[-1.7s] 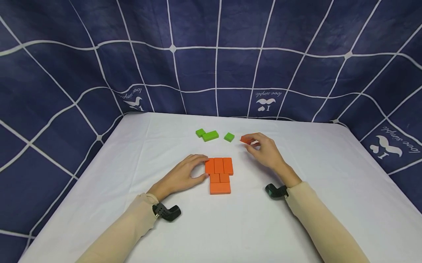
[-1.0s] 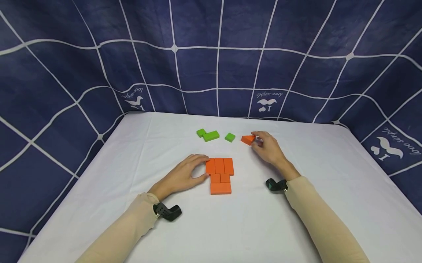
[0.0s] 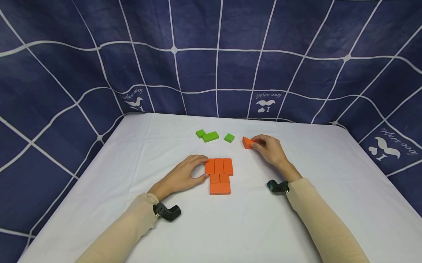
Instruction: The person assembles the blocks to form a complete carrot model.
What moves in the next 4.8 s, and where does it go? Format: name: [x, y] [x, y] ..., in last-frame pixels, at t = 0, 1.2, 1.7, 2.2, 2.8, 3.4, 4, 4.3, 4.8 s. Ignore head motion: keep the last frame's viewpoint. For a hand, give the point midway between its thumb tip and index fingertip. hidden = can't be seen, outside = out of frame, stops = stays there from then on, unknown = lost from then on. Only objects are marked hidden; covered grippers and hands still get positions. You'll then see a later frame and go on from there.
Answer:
orange triangular block: [247, 142] [241, 146] [237, 151] [232, 159] [227, 169] [222, 187] [221, 196] stops
right hand: [251, 143] [246, 147] [242, 152] [237, 160] [232, 169] [226, 187] [224, 197] stops

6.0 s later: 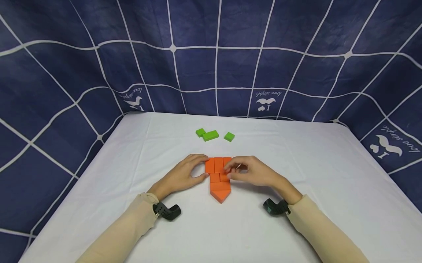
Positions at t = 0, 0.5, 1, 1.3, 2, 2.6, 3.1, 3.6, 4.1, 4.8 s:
long green rectangular block: [210, 135] [210, 135] [210, 135] [210, 135] [210, 136] [211, 138] [211, 138] [214, 138] [217, 142] [219, 145]
right hand: [224, 177] [224, 153] [220, 140] [217, 135] [212, 135] [214, 138] [214, 137] [217, 138] [221, 142] [223, 146]

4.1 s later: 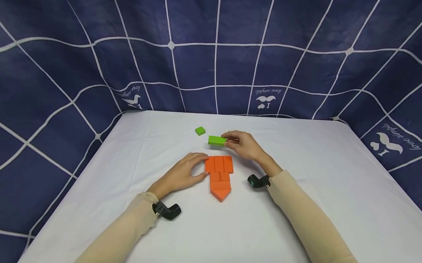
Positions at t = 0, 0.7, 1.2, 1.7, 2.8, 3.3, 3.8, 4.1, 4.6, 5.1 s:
long green rectangular block: [217, 141] [218, 144] [220, 149] [219, 151] stops
right hand: [221, 141] [223, 144] [224, 148] [223, 150] [224, 151] [228, 141] [233, 136] [233, 134] [231, 135] [230, 138]

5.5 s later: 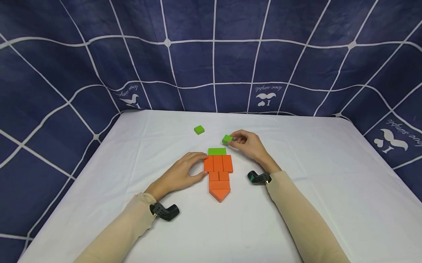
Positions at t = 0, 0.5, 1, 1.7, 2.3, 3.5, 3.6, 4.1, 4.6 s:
right hand: [228, 141] [228, 145] [228, 148] [228, 147] [227, 142] [210, 129] [208, 128] [199, 126] [197, 129]

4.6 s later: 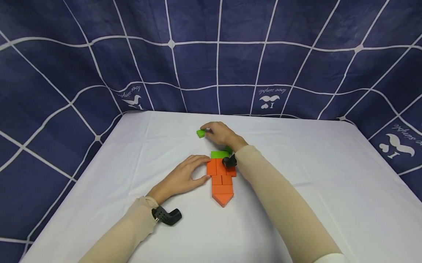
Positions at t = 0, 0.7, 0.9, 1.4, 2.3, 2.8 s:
small green square block: [201, 133] [202, 138] [203, 139] [204, 144] [208, 149] [209, 149]
right hand: [200, 131] [201, 137] [201, 138] [203, 142] [208, 148] [211, 142]

